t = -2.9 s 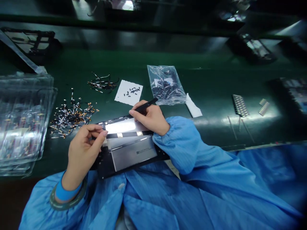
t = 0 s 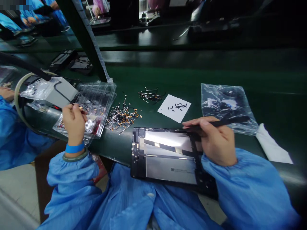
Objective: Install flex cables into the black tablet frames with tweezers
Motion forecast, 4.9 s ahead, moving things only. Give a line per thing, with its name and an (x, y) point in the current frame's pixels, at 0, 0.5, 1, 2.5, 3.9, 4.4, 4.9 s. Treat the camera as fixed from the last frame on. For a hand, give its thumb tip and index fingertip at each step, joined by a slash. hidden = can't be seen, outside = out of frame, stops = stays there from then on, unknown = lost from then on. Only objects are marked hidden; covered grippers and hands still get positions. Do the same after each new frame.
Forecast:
black tweezers: (218, 123) (171, 154) (183, 156) (207, 136) hidden (203, 139) (176, 145)
thin black flex cable: (63, 95) (159, 131) (166, 133) (177, 132) hidden hidden hidden
left hand: (78, 107)/(81, 107) (161, 133)/(158, 141) (163, 137)/(166, 143) (167, 136)/(168, 136) (65, 160)/(62, 166) (64, 154)/(60, 163) (122, 130)/(124, 125)
right hand: (195, 120)/(192, 124) (168, 140)/(159, 136) (173, 138)/(167, 133) (180, 127)/(175, 129) unknown

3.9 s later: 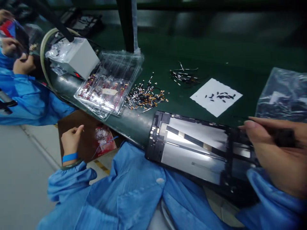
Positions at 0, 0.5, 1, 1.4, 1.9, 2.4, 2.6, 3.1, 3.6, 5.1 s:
black tweezers: hidden (260, 139) (208, 138) hidden hidden hidden hidden (300, 178) (303, 182) (246, 139)
black tablet frame: (199, 152) (199, 152) (199, 145) (202, 146) (203, 146) (202, 146) (202, 146) (207, 145) hidden (182, 91)
black tray: hidden hidden hidden hidden hidden hidden hidden (247, 194) (211, 151) (186, 140)
left hand: (84, 127)/(81, 132) (83, 122)/(80, 129) (147, 109)/(149, 103) (199, 130)/(201, 127) (187, 124)/(204, 123) (186, 123)/(205, 124) (186, 123)/(204, 124) (203, 110)/(190, 110) unknown

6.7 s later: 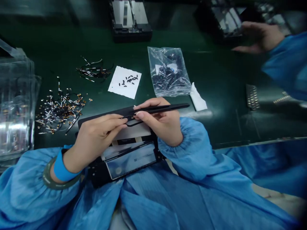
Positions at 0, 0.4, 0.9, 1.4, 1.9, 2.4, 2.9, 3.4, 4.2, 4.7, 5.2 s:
black tweezers: (161, 109) (151, 115) (152, 117) (225, 97) (222, 98) (224, 97) (236, 97) (217, 118) (169, 114) (141, 116) (252, 97)
black tablet frame: (126, 150) (124, 148) (123, 148) (129, 143) (128, 143) (128, 144) (129, 145) (129, 144) (124, 150) (123, 151) (126, 147)
white wiping cloth: (197, 98) (197, 98) (197, 98) (197, 98) (197, 98) (198, 96) (201, 100) (200, 101) (139, 134) (134, 134) (163, 122)
left hand: (124, 128)/(127, 121) (123, 132)/(127, 127) (122, 131)/(126, 127) (122, 129)/(125, 127) (120, 128)/(123, 126) (121, 129)/(123, 126) (122, 128)/(124, 126) (123, 128)/(123, 126) (124, 129)/(127, 126) (118, 127)/(125, 129) (123, 129)/(127, 127)
right hand: (135, 113)/(138, 109) (129, 122)/(130, 118) (131, 121)/(134, 123) (208, 89)/(203, 92) (203, 93)/(203, 95) (208, 92)/(207, 95) (209, 93)/(210, 97) (200, 114)/(201, 110) (143, 125)/(140, 119) (121, 122)/(123, 121) (214, 101)/(201, 104)

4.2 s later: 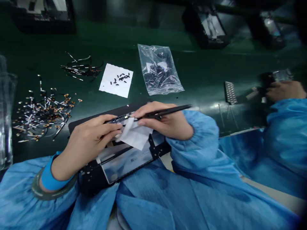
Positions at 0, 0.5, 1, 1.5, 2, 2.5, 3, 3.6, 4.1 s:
black tweezers: (164, 112) (135, 116) (239, 93) (204, 98) (204, 97) (142, 110) (167, 100) (221, 95) (199, 96)
black tablet frame: (120, 152) (119, 153) (122, 149) (126, 149) (126, 147) (122, 153) (122, 151) (127, 144) (126, 144)
white wiping cloth: (135, 134) (129, 134) (158, 120) (217, 94) (217, 94) (217, 94) (217, 94) (209, 96) (206, 88)
left hand: (119, 130)/(122, 127) (112, 129)/(119, 130) (118, 131)/(121, 128) (118, 130)/(118, 128) (118, 130)/(118, 128) (120, 132)/(121, 128) (119, 131)/(120, 123) (121, 117)/(114, 116) (122, 118)/(115, 112)
right hand: (139, 125)/(136, 120) (116, 124)/(117, 122) (206, 98)/(193, 102) (190, 93)/(192, 93) (190, 95)/(189, 95) (124, 119)/(124, 118) (151, 99)/(148, 102) (213, 99)/(217, 93) (196, 95)/(193, 93)

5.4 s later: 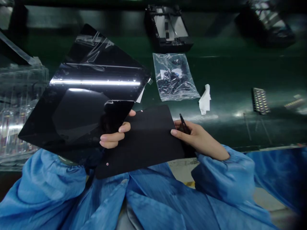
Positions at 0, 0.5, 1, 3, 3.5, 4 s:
black tweezers: (183, 125) (200, 121) hidden (155, 124) (185, 125) (205, 132)
black tablet frame: (84, 99) (113, 122) (138, 141) (85, 102) (118, 123) (136, 135)
black tray: (141, 141) (148, 135) (179, 155) (134, 161) (134, 161) (169, 159)
thin black flex cable: hidden hidden (119, 108) hidden hidden (128, 111)
right hand: (169, 130)/(168, 127) (188, 121)/(170, 116) (183, 129)/(170, 115) (129, 122)/(129, 127) (169, 127)/(174, 120) (192, 132)/(173, 127)

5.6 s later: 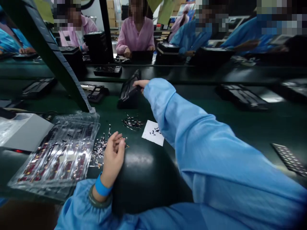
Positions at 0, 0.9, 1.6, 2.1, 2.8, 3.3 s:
black tweezers: hidden (246, 156) (222, 148) (226, 147) (178, 158) (185, 145)
black tablet frame: hidden (155, 187) (166, 183) (166, 182) (169, 187) (163, 185)
black tray: hidden (154, 193) (164, 189) stops
left hand: (122, 141)/(118, 133) (138, 159)/(133, 149) (146, 160)/(147, 153) (144, 160)/(146, 151) (171, 177)/(162, 179) (144, 161)/(136, 156)

